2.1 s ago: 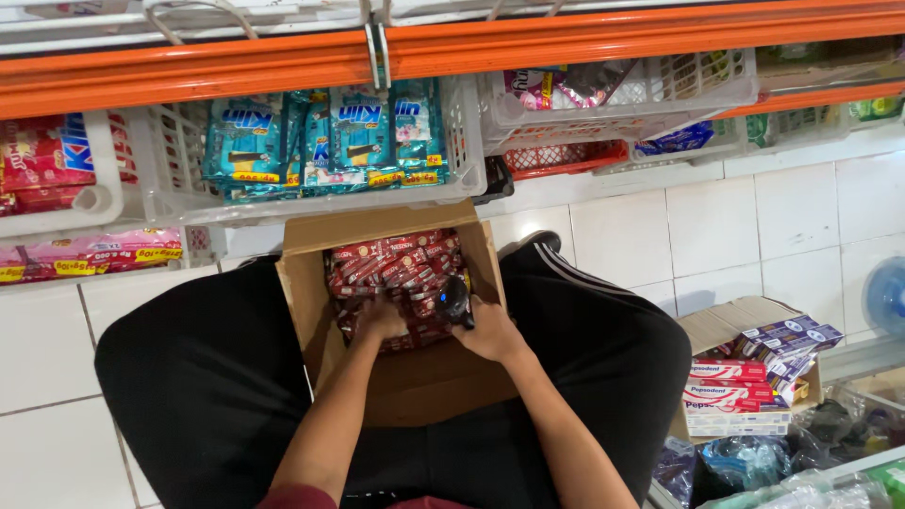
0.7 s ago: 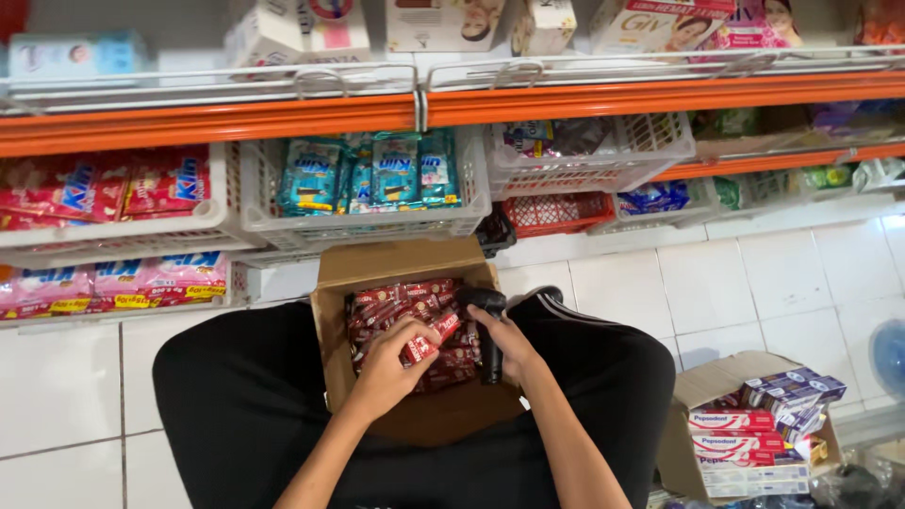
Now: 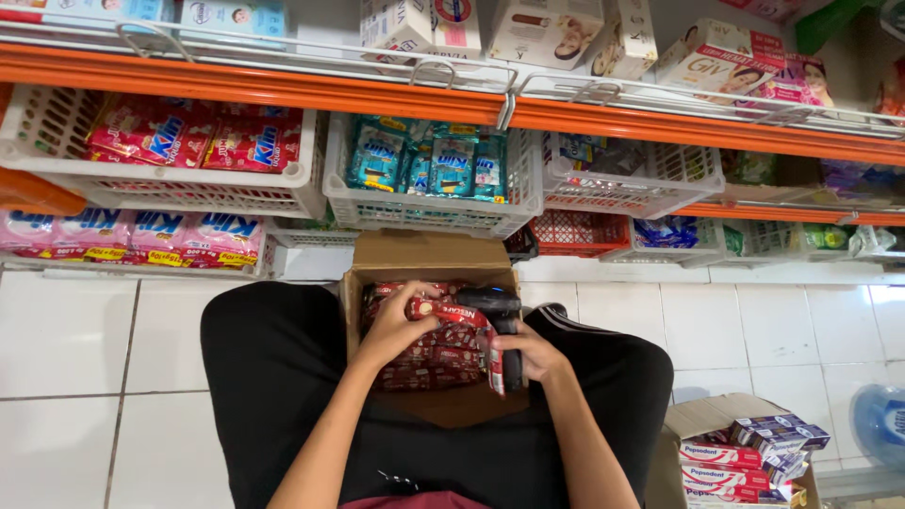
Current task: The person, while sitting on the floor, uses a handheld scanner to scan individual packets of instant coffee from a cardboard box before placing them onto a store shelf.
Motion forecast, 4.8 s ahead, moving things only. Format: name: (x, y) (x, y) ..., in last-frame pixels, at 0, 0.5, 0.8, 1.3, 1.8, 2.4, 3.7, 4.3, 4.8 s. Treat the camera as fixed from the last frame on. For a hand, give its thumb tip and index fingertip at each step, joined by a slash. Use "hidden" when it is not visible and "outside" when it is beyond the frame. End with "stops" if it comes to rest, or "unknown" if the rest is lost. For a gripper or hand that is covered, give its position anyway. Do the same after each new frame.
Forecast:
black handheld barcode scanner: (495, 311) (504, 313) (504, 310) (484, 335) (482, 345) (468, 341) (479, 335) (506, 309) (482, 331)
strip of red Nescafe sachets: (460, 315) (484, 350) (459, 305) (447, 305) (443, 306) (439, 300) (446, 306) (460, 307) (450, 310)
left hand: (436, 317)/(430, 290) (491, 344)/(466, 304) (475, 328)/(470, 319) (450, 321)/(440, 310) (448, 307)/(445, 309) (436, 293)/(451, 291) (448, 322)/(443, 285) (439, 297)/(451, 295) (447, 327)/(450, 293)
right hand: (495, 338)/(487, 324) (490, 328)/(486, 319) (493, 319)/(487, 318) (497, 354)/(497, 317) (487, 369)/(481, 334) (461, 372)/(458, 353) (487, 354)/(487, 331) (482, 325)/(475, 314) (487, 356)/(491, 337)

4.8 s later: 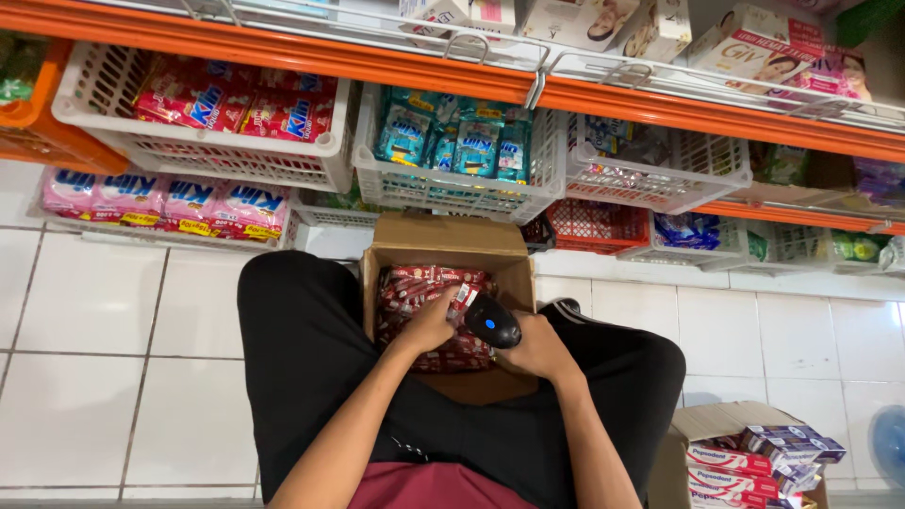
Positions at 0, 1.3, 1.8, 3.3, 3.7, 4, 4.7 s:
black handheld barcode scanner: (492, 322) (502, 317) (492, 328) (532, 324) (522, 325) (534, 332) (510, 329)
strip of red Nescafe sachets: (461, 303) (459, 308) (461, 294) (470, 286) (468, 290) (464, 285) (450, 299)
left hand: (458, 319)/(462, 285) (460, 320)/(461, 284) (466, 311)/(462, 281) (473, 315)/(454, 300) (473, 317)/(449, 306) (473, 320)/(453, 306) (454, 297)/(458, 274)
right hand: (496, 347)/(501, 329) (502, 341)/(506, 324) (491, 353)/(499, 329) (552, 360)/(544, 320) (548, 362)/(537, 320) (559, 370)/(551, 328) (490, 366)/(497, 339)

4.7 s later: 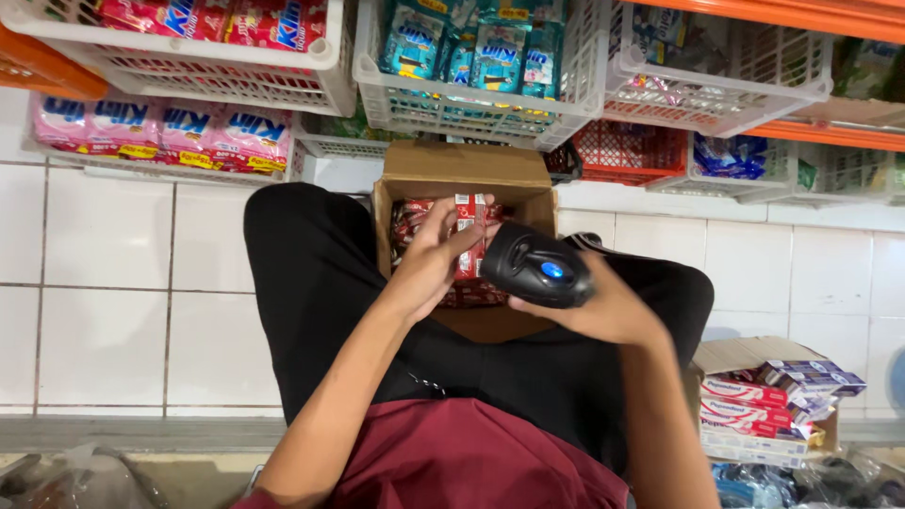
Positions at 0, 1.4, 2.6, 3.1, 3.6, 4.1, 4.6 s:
black handheld barcode scanner: (537, 269) (471, 303) (485, 299) stops
strip of red Nescafe sachets: (470, 235) (461, 267) (527, 201) (463, 163) (448, 202) (457, 192) (512, 241)
left hand: (474, 232)/(479, 207) (441, 261)/(467, 244) (491, 234)/(509, 207) (478, 164)/(475, 135) (428, 157)/(420, 135) (474, 200)/(465, 168) (444, 205)/(400, 124)
right hand: (513, 308)/(521, 279) (484, 303)/(474, 288) (543, 196)/(544, 167) (485, 286)/(483, 255) (546, 295)/(552, 266) (490, 255)/(514, 211) (536, 297)/(520, 248)

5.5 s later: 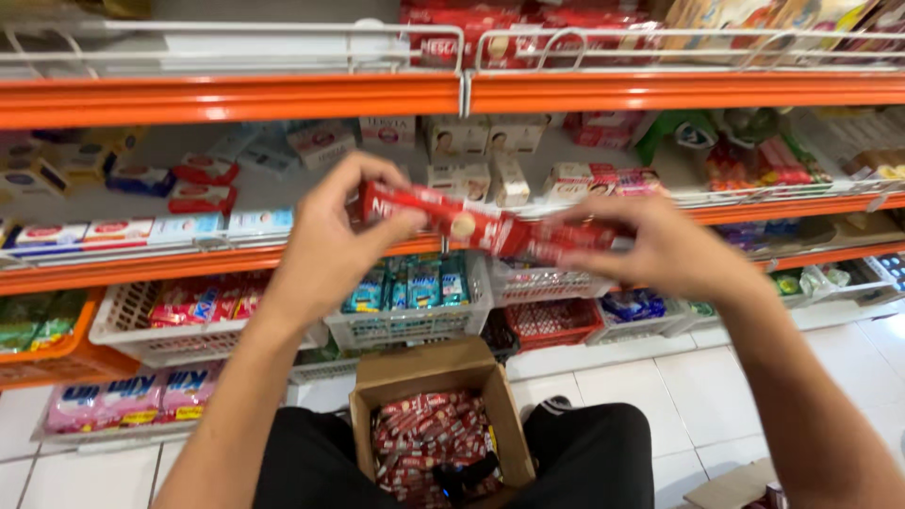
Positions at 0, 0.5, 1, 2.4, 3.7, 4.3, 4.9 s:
strip of red Nescafe sachets: (495, 230) outside (525, 26) (532, 30) (517, 37) (506, 38) (514, 40)
left hand: (419, 223)/(404, 189) outside (456, 27)/(444, 9) (454, 38)/(451, 47) (441, 45)/(431, 30) (437, 40)/(427, 26) (436, 36)/(434, 28)
right hand: (558, 266)/(547, 228) (586, 12)/outside (578, 30)/(564, 10) (578, 43)/(560, 31) (567, 43)/(570, 31) (564, 47)/(588, 46) (591, 44)/(587, 37)

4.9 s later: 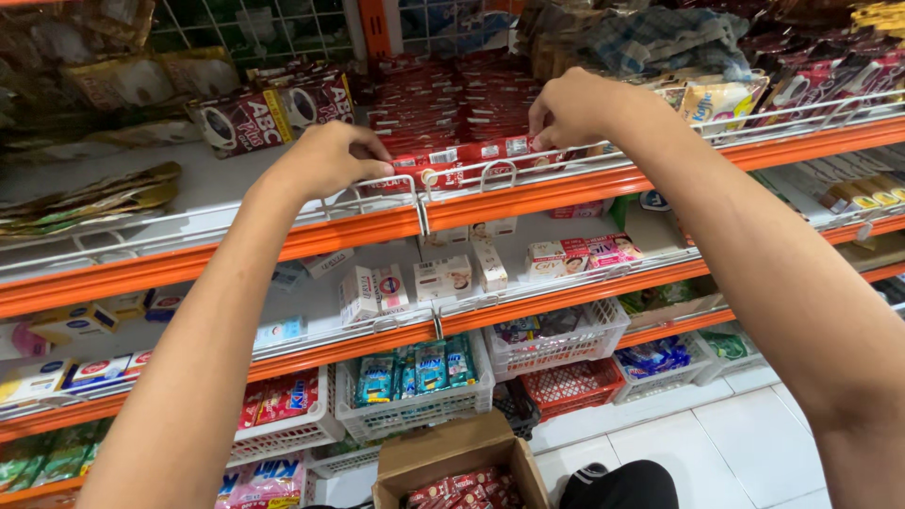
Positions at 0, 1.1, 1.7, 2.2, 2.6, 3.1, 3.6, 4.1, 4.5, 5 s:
black handheld barcode scanner: hidden hidden outside outside outside outside outside outside outside (528, 481)
strip of red Nescafe sachets: (464, 157) (463, 164) (458, 182) hidden hidden hidden hidden hidden hidden hidden
left hand: (386, 172)/(384, 159) (407, 168)/(417, 157) (381, 182)/(381, 168) outside/(457, 488) outside/(476, 502) outside/(485, 494) (473, 485)/(471, 486) outside/(476, 495) outside/(469, 491) (441, 491)/(448, 475)
right hand: (541, 147)/(538, 137) (516, 147)/(504, 142) (539, 208)/(539, 176) (489, 444)/(482, 444) (504, 454)/(502, 444) (505, 491)/(505, 477) outside/(519, 477) outside/(529, 487) outside/(530, 486) (518, 490)/(519, 468)

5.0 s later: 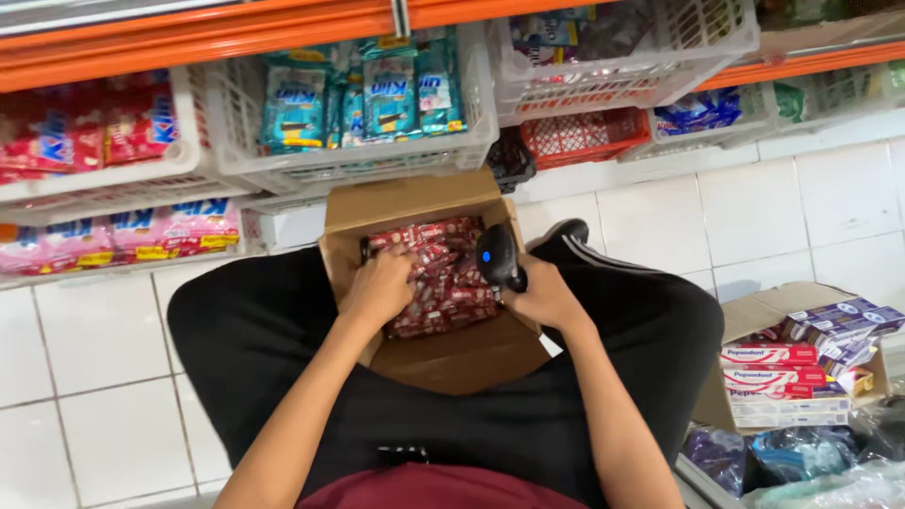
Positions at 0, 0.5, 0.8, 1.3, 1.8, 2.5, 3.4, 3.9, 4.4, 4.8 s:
black handheld barcode scanner: (498, 259) (495, 253) (507, 253) (497, 273) (498, 263) (531, 226) (492, 267) (492, 275) (477, 289) (485, 269)
strip of red Nescafe sachets: hidden (431, 284) (444, 269) (426, 264) (433, 259) (451, 284) (428, 268) (425, 270) (425, 260) (442, 240)
left hand: (401, 280)/(412, 261) (440, 308)/(420, 266) (444, 302)/(446, 274) (428, 277)/(419, 256) (432, 281)/(428, 270) (451, 312)/(451, 275) (440, 290)/(425, 247) (430, 295)/(423, 247) (417, 264)/(426, 243) (415, 257)/(429, 262)
right hand: (502, 290)/(507, 265) (440, 303)/(447, 295) (444, 304)/(448, 287) (468, 334)/(474, 313) (466, 324)/(473, 304) (474, 273)/(483, 268) (451, 326)/(457, 299) (456, 327)/(468, 312) (430, 362)/(440, 347) (436, 338)/(445, 330)

